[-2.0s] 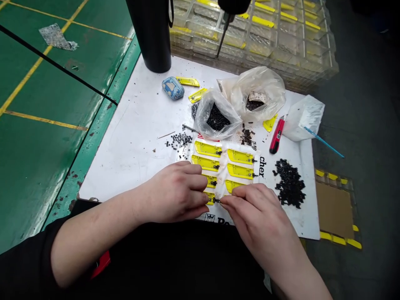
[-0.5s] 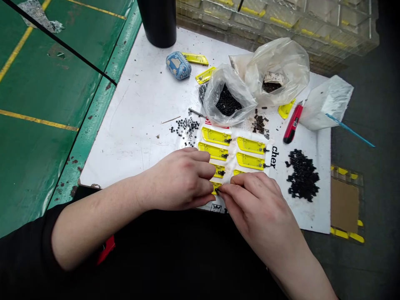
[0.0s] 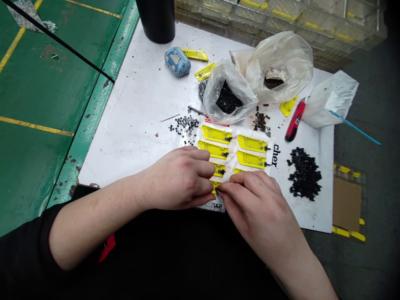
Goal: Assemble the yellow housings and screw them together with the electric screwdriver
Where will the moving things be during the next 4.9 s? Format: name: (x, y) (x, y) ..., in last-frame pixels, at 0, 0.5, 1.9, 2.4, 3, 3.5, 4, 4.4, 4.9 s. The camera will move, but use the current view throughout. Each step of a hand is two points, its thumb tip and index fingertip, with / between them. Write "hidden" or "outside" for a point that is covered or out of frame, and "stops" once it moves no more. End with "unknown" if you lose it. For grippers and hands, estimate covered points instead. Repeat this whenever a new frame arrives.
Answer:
small metal clip: hidden hidden hidden hidden hidden hidden hidden (263, 126) (270, 121)
left hand: (217, 200)/(200, 192) (217, 199)/(201, 192) (215, 196)/(208, 192) (217, 194)/(208, 192) (217, 197)/(217, 193) (226, 166)/(232, 164) (259, 129)/(255, 125) (264, 132)/(255, 134) (264, 130)/(253, 133)
right hand: (224, 192)/(221, 189) (224, 192)/(221, 190) (230, 191)/(227, 188) (229, 202)/(220, 189) (278, 134)/(275, 129) (272, 126)/(268, 125) (268, 127)/(264, 126) (267, 128)/(265, 126) (275, 122)/(271, 123)

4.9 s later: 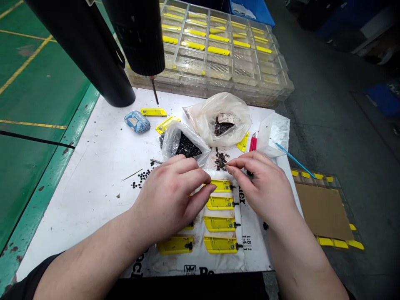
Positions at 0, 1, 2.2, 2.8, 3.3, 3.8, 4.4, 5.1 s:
small metal clip: (226, 166) (220, 183) (224, 191) (226, 196) (225, 193) (223, 190) (226, 193) (224, 170)
left hand: (212, 188)/(207, 187) (216, 190)/(220, 186) (227, 196)/(239, 197) (227, 199)/(221, 209) (228, 196)/(228, 206) (226, 185)/(219, 199) (227, 190)/(221, 201) (223, 181)/(207, 193)
right hand: (229, 167)/(228, 167) (225, 190)/(221, 184) (223, 200)/(222, 183) (222, 203)/(222, 189) (229, 202)/(230, 192) (230, 198)/(228, 191) (230, 201)/(231, 195) (231, 176)/(229, 173)

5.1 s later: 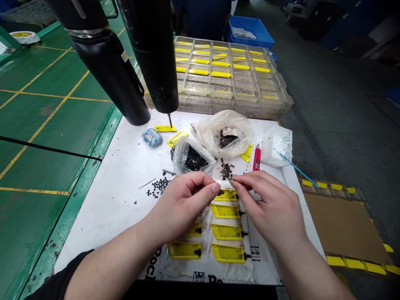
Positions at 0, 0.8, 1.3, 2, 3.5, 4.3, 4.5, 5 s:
small metal clip: (229, 179) (227, 194) (227, 194) (243, 185) (233, 197) stops
left hand: (227, 189)/(214, 200) (231, 198)/(225, 204) (229, 196)/(221, 203) (228, 200)/(228, 190) (226, 200)/(222, 201) stops
right hand: (236, 185)/(234, 182) (234, 202)/(230, 196) (235, 201)/(230, 194) (252, 187)/(248, 186) (239, 198)/(237, 198) stops

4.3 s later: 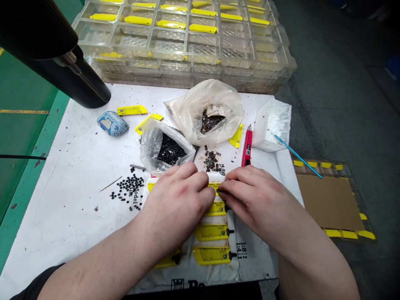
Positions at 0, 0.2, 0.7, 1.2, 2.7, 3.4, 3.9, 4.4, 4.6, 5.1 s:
small metal clip: hidden hidden hidden hidden hidden hidden (218, 168) (219, 173) (220, 185) (219, 189)
left hand: (209, 197)/(204, 198) (208, 196)/(205, 198) (208, 196)/(207, 195) (208, 195)/(209, 193) (210, 200)/(216, 192) (210, 200)/(212, 194) (206, 198)/(203, 198) (209, 185)/(211, 184) (223, 189)/(219, 203) (229, 197)/(217, 198)
right hand: (223, 193)/(220, 193) (223, 192)/(221, 193) (223, 192)/(220, 193) (224, 192)/(221, 194) (230, 193)/(225, 192) (234, 179)/(228, 175) (224, 171)/(220, 169) (227, 173)/(224, 171) (232, 186)/(225, 184) (226, 191)/(220, 185)

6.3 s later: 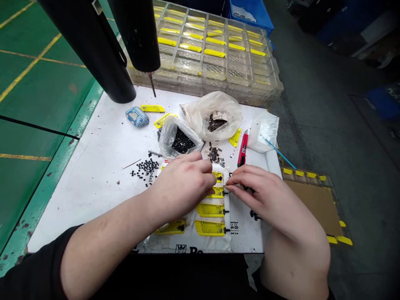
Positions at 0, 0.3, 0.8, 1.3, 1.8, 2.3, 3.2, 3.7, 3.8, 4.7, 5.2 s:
small metal clip: (226, 186) (225, 193) (221, 195) (221, 194) (220, 193) (220, 193) (225, 193) (228, 192) (227, 193) (223, 194) hidden
left hand: (214, 188)/(205, 187) (213, 197)/(209, 197) (211, 197)/(209, 196) (211, 199)/(209, 197) (211, 199)/(209, 198) (211, 199)/(210, 198) (213, 199)/(214, 196) (213, 199)/(217, 195) (212, 199)/(218, 195) (214, 198)/(215, 195) (214, 199)/(209, 199)
right hand: (230, 185)/(227, 187) (232, 195)/(228, 191) (227, 197)/(225, 194) (227, 197)/(224, 193) (227, 197)/(223, 193) (227, 197)/(224, 193) (232, 195)/(229, 192) (235, 193)/(231, 192) (234, 193)/(231, 192) (231, 201)/(222, 196) (224, 166)/(222, 165)

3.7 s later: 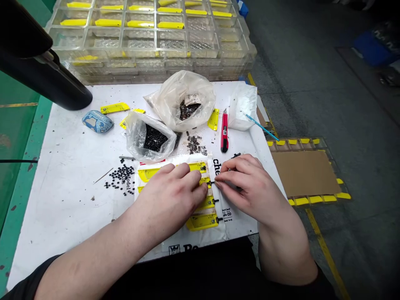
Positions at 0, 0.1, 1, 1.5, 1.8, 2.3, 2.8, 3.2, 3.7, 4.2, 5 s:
small metal clip: (213, 182) (213, 183) (207, 185) hidden hidden hidden hidden (199, 191) (199, 191) (199, 191) hidden
small metal clip: hidden hidden hidden hidden hidden hidden (199, 156) (198, 158) (198, 166) (191, 162) (200, 181)
left hand: (198, 193)/(203, 187) (197, 193)/(204, 187) (199, 192)/(201, 188) (199, 192)/(195, 193) (197, 191)/(192, 194) (196, 191)/(192, 193) (193, 185)/(190, 187) (194, 166)/(196, 162) (204, 173)/(199, 172) (192, 159)/(188, 171) (204, 178)/(197, 186)
right hand: (220, 181)/(216, 181) (219, 182)/(216, 181) (216, 191)/(206, 188) (204, 155)/(203, 155) (201, 155)/(199, 154) (200, 157)/(198, 154) (203, 157)/(202, 158) (202, 157)/(202, 159) (201, 165)/(202, 163) (200, 167)/(191, 159) (210, 185)/(200, 182)

